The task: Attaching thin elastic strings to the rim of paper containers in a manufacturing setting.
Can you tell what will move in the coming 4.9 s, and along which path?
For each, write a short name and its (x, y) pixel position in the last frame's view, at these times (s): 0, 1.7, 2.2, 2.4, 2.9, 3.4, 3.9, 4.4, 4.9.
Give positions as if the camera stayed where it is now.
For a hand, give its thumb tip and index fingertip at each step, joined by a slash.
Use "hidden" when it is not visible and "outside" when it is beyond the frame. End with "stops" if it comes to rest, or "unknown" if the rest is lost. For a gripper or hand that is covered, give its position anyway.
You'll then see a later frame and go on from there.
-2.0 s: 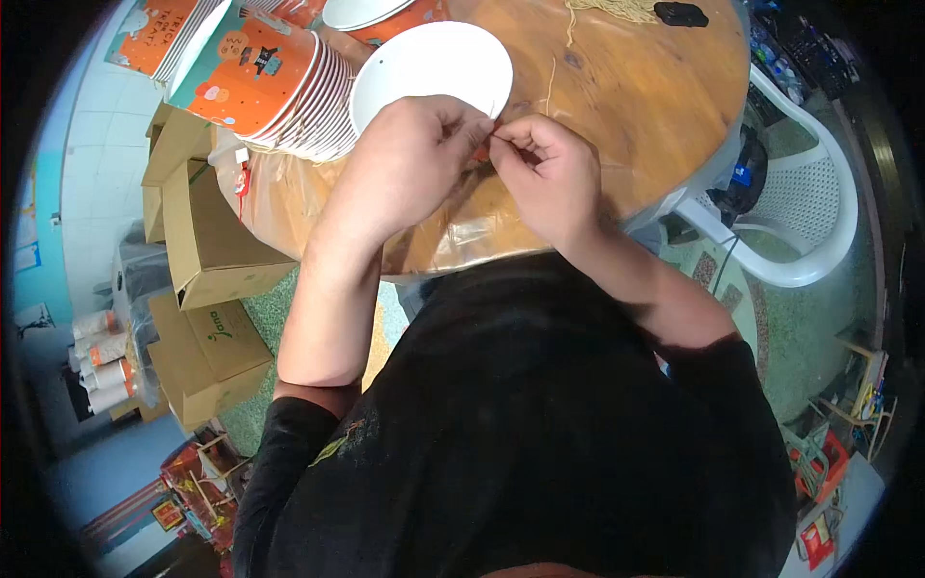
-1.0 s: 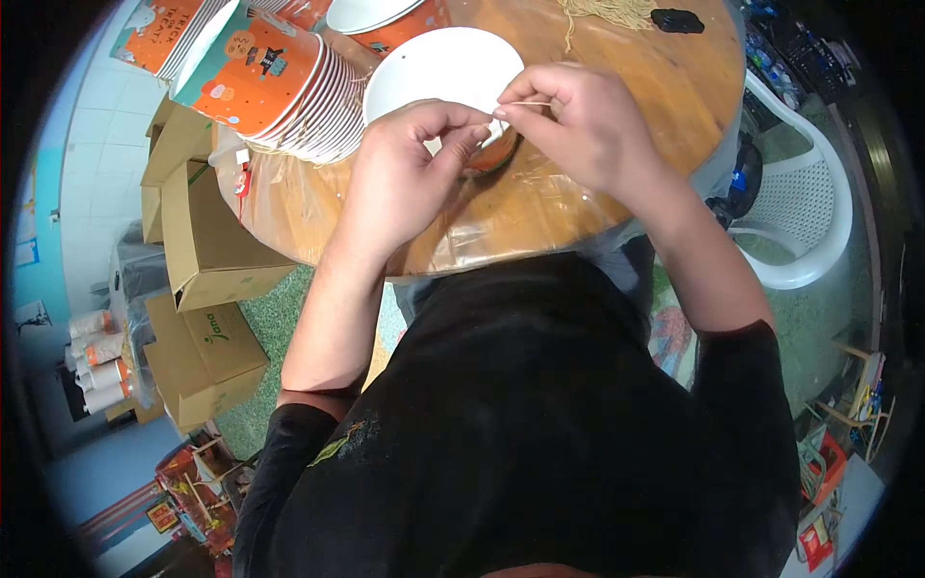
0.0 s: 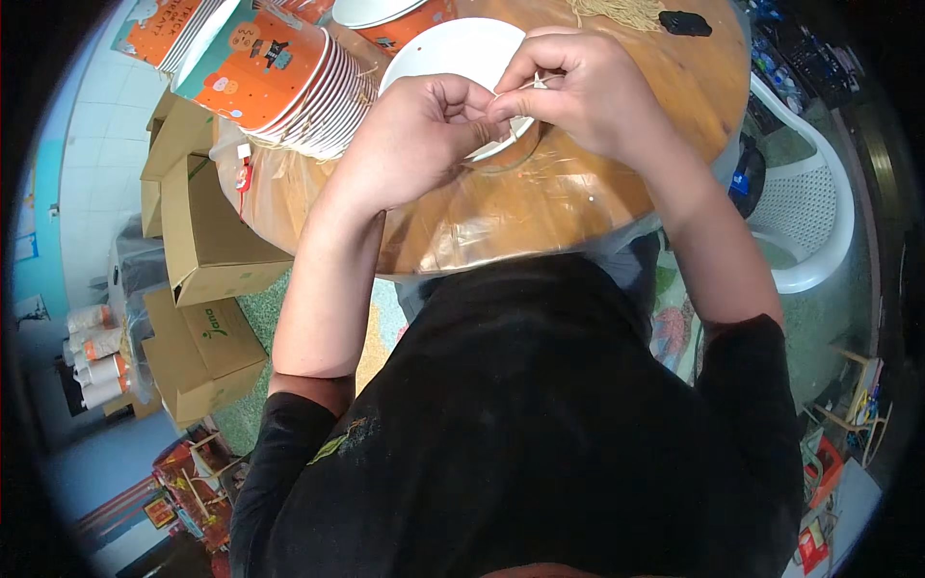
thin tan elastic string: (520, 90) (530, 114) (532, 114) (537, 106) (536, 91) (520, 112) (529, 104) (527, 98) (517, 102)
left hand: (494, 124)/(495, 122) (528, 142)/(512, 129) (522, 141)/(510, 134) (504, 156)/(508, 138) (502, 166)/(510, 152) (513, 110)/(505, 103) (507, 103)/(504, 104) (502, 91)/(500, 89) (502, 101)/(515, 90)
right hand: (502, 105)/(512, 94) (537, 121)/(529, 129) (546, 109)/(537, 101) (546, 102)/(539, 100) (547, 84)/(538, 80) (536, 104)/(524, 80) (520, 146)/(518, 135) (512, 129)/(512, 122) (515, 116)/(513, 121)

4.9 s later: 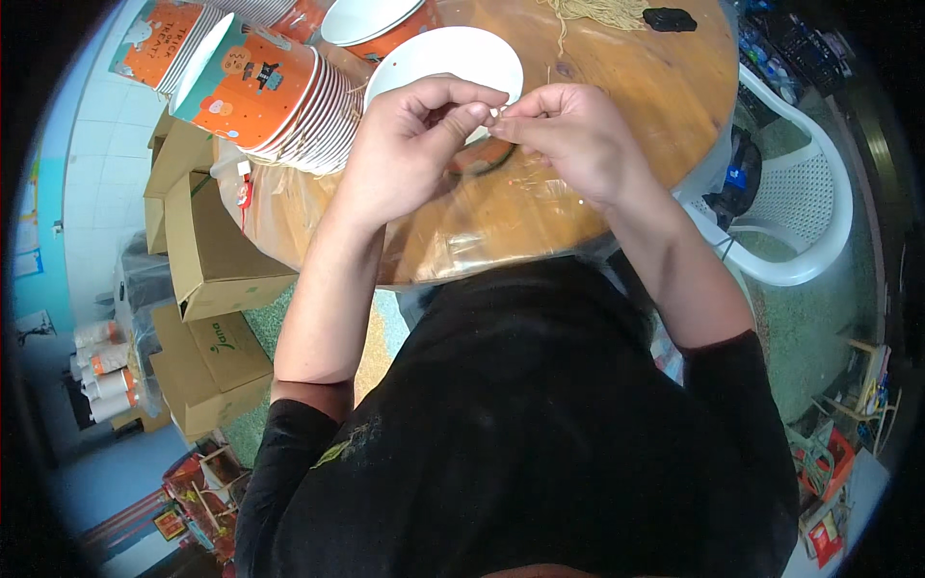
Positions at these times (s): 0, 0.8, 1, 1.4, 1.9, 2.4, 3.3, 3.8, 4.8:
orange paper bucket with white interior: (445, 90) (444, 90) (443, 88) (442, 88) (444, 91) (445, 91) (450, 89) (461, 86) (464, 83)
thin tan elastic string: (500, 111) (494, 109) (497, 106) (494, 101) (491, 110) (498, 108) (522, 114) (538, 149) (517, 159)
left hand: (485, 110)/(498, 100) (490, 113)/(490, 108) (488, 109)/(489, 111) (485, 104)/(483, 101) (480, 97)/(479, 84) (486, 105)/(488, 92) (492, 97)/(493, 102) (505, 110)/(495, 109) (445, 133)/(442, 133)
right hand: (499, 124)/(498, 130) (495, 123)/(505, 124) (496, 123)/(509, 115) (496, 111)/(489, 94) (508, 106)/(490, 101) (507, 107)/(508, 100) (540, 119)/(544, 113) (560, 168)/(583, 174) (582, 185)/(564, 155)

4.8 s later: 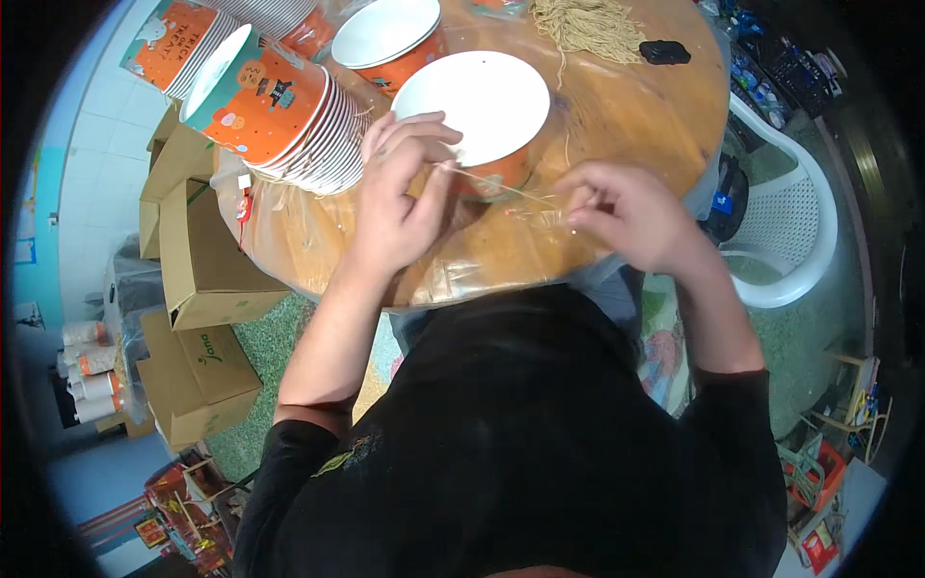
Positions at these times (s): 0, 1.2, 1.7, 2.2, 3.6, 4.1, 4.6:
orange paper bucket with white interior: (471, 116) (443, 141) stops
thin tan elastic string: (517, 191) (519, 117) (517, 141) (493, 137) (478, 168) (505, 125) (505, 124)
left hand: (451, 164)/(448, 163) (426, 219)/(428, 183) (525, 233)/(523, 207) (490, 244)/(494, 229) (481, 214)/(479, 201) (490, 162)/(495, 154) (495, 161)/(499, 150)
right hand: (577, 217)/(561, 188) (596, 139)/(578, 136) (563, 154)/(541, 155) (545, 230)/(559, 163) (569, 148)/(563, 143) (519, 177)/(525, 174) (513, 180)/(518, 178)

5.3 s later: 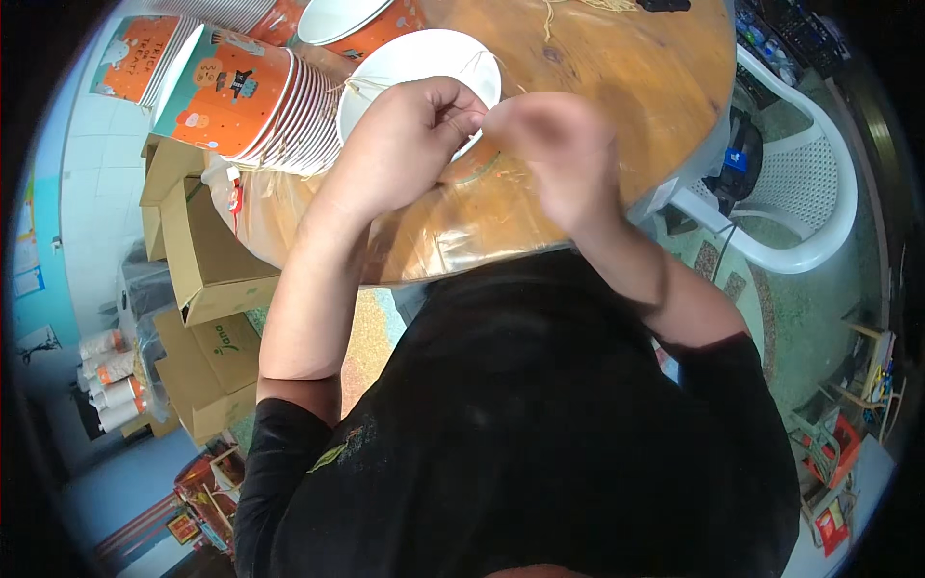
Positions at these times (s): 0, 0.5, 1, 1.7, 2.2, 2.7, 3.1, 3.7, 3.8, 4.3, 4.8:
thin tan elastic string: (474, 69) (478, 91) (486, 106) (493, 107) (499, 116) (501, 111) (509, 114) (505, 113) (503, 112) (497, 117) (475, 104)
left hand: (477, 116)/(473, 117) (468, 107)/(464, 93) (479, 95)/(466, 96) (494, 126)/(505, 100) (488, 123)/(486, 115) (492, 115)/(480, 114) (490, 114)/(485, 113) (489, 117)/(491, 117) (489, 117)/(489, 118) (489, 104)/(483, 93) (478, 99)/(462, 69)
right hand: (503, 119)/(506, 111) (512, 84)/(497, 85) (501, 108)/(503, 90) (508, 106)/(525, 94) (506, 126)/(520, 117) (518, 118)/(535, 120) (520, 115)/(538, 110) (508, 128)/(516, 116) (502, 130)/(513, 118) (505, 131)/(515, 127) (519, 120)/(518, 109)

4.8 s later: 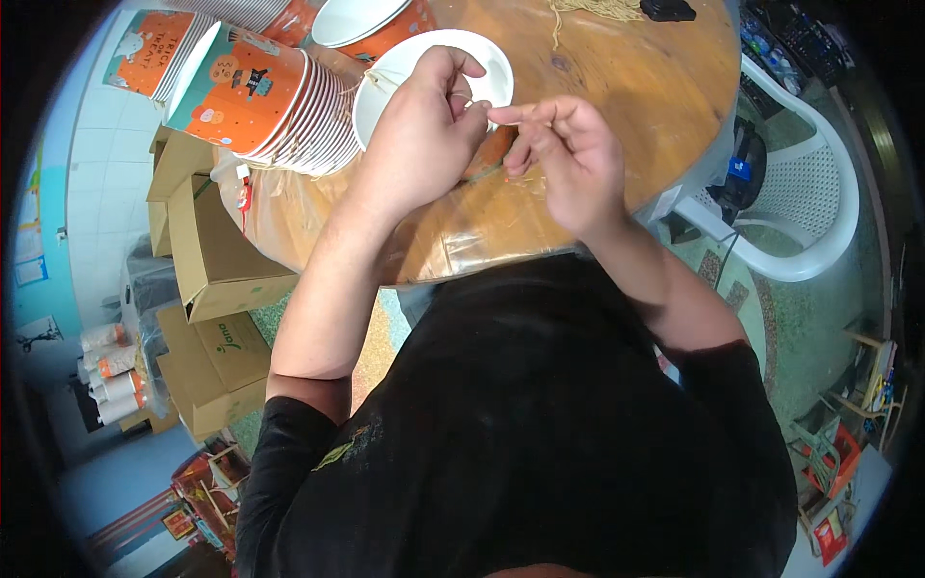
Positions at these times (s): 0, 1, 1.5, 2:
thin tan elastic string: (484, 110) (494, 90) (503, 113) (509, 120)
left hand: (486, 105)/(472, 76) (507, 96)/(492, 75) (504, 144)/(513, 101) (509, 148)/(520, 112)
right hand: (526, 126)/(526, 115) (500, 120)/(490, 127) (516, 118)/(508, 126) (526, 135)/(519, 135)

